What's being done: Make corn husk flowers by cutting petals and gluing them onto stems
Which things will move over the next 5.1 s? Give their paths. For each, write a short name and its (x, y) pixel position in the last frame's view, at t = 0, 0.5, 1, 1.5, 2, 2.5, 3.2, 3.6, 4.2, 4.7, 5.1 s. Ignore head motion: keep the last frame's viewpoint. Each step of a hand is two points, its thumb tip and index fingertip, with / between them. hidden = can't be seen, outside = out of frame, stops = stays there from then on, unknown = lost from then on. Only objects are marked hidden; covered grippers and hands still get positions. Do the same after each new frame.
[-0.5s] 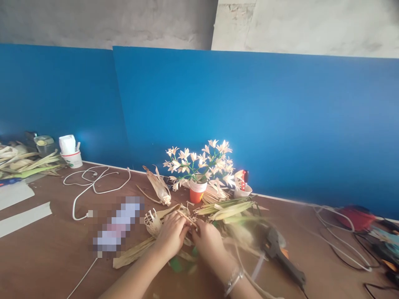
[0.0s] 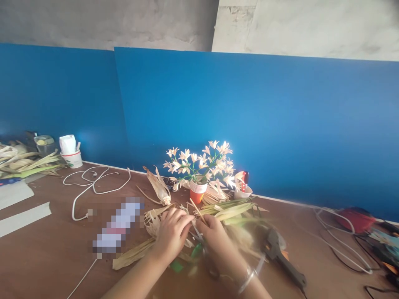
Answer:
thin wooden stick: (198, 210) (205, 206) (200, 208) (192, 209) (184, 213) (183, 213) (181, 211) (191, 205) (196, 210) (193, 220) (194, 222)
left hand: (186, 222)/(193, 220) (187, 218)/(189, 223) (190, 221)/(191, 225) (189, 217)/(189, 222) (187, 219)/(186, 225) (189, 220)/(185, 226) (187, 218)/(184, 224) (184, 217)/(183, 221) (182, 220)/(183, 225) (180, 227)/(183, 228) (177, 230)/(182, 231)
right hand: (197, 222)/(204, 229) (196, 216)/(197, 219) (194, 218)/(202, 226) (198, 216)/(191, 206) (193, 225)/(184, 215) (203, 235)/(186, 214) (196, 231)/(183, 215) (199, 220)/(193, 205) (210, 223)/(197, 213) (206, 229)/(197, 230) (209, 235)/(203, 236)

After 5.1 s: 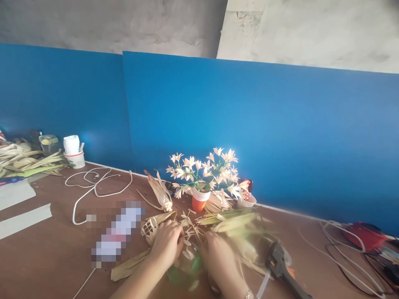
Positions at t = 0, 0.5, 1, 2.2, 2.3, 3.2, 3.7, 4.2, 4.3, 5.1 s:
thin wooden stick: (196, 231) (193, 217) (193, 215) (182, 217) (182, 218) (193, 218) (193, 214) (192, 218) (191, 218) (203, 223)
left hand: (178, 238)/(183, 240) (188, 224)/(188, 226) (185, 227)/(186, 222) (187, 227)/(183, 235) (187, 228)/(183, 234) (176, 236)/(180, 236) (179, 230)/(180, 233) (190, 228)/(190, 232) (189, 227)/(186, 240) (181, 230)/(183, 238)
right hand: (211, 246)/(204, 247) (200, 229)/(195, 222) (198, 227)/(191, 221) (193, 236)/(184, 226) (196, 240)/(184, 224) (207, 236)/(196, 221) (201, 233)/(194, 218) (197, 229)/(190, 222) (197, 230)/(190, 222) (209, 237)/(206, 239)

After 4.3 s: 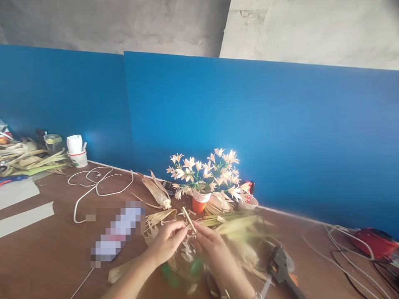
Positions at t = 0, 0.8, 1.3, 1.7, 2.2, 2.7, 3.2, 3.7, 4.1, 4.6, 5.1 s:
thin wooden stick: (190, 220) (203, 225) (200, 235) (200, 234) (200, 234) (203, 234) (206, 241) (209, 238) (207, 243) (207, 239) (206, 239)
left hand: (188, 229)/(185, 242) (181, 232)/(183, 240) (176, 235)/(180, 240) (175, 236)/(183, 239) (176, 255)/(180, 268) (193, 238)/(201, 241) (160, 218)/(166, 214) (170, 230)/(177, 230) (185, 249)/(189, 247) (180, 266)/(184, 268) (185, 256)/(188, 263)
right hand: (196, 232)/(189, 224) (209, 239)/(206, 241) (217, 253)/(208, 244) unknown

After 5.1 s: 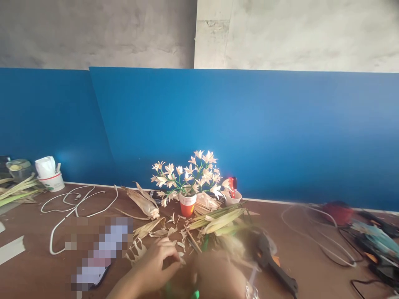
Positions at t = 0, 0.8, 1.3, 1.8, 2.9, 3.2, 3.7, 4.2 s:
whole dried corn husk: (144, 203) (144, 203) (144, 203) hidden (133, 202) (144, 203) (138, 217) (142, 216)
left hand: (175, 263)/(178, 268) (157, 227)/(164, 225) (163, 221)/(163, 224) unknown
right hand: (202, 287)/(192, 285) (197, 275)/(190, 280) (192, 273)/(183, 276) (197, 271)/(187, 274) (186, 226)/(183, 228) (166, 227)/(169, 214) (174, 230)/(165, 244) (166, 254)/(157, 245)

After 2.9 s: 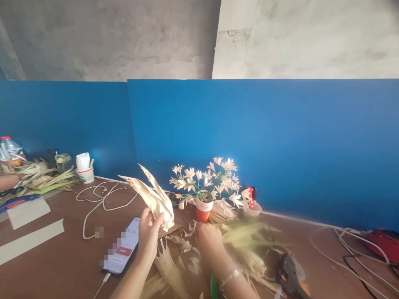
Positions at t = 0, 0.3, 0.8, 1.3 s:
whole dried corn husk: (156, 201) (166, 204) (161, 216) (166, 216)
left hand: (164, 211)/(159, 207) (173, 220)/(169, 210) (164, 210)/(167, 214) (165, 207)/(168, 215)
right hand: (201, 232)/(198, 234) (184, 230)/(186, 218) (195, 233)/(185, 246) (187, 256)/(177, 247)

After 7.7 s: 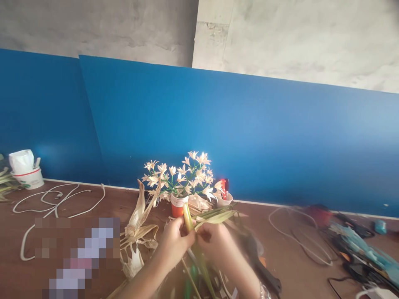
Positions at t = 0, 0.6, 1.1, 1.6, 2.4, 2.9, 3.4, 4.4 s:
long green husk leaf: (191, 230) (193, 231) (219, 223) (208, 217) (204, 217) (206, 214) stops
narrow green husk strip: hidden hidden hidden hidden (186, 224) (185, 223) (194, 220) (189, 230)
left hand: (196, 233)/(196, 224) (195, 241)/(202, 229) (226, 209)/(225, 210) (210, 234)/(211, 240) (191, 227)/(187, 228) (196, 238)/(187, 256) (184, 233)/(192, 234) (187, 226)/(190, 232)
right hand: (203, 239)/(202, 245) (241, 216)/(240, 220) (227, 208)/(228, 216) (204, 226)/(208, 238) (197, 218)/(198, 233) (186, 242)/(183, 253) (189, 229)/(192, 243) (191, 228)/(191, 236)

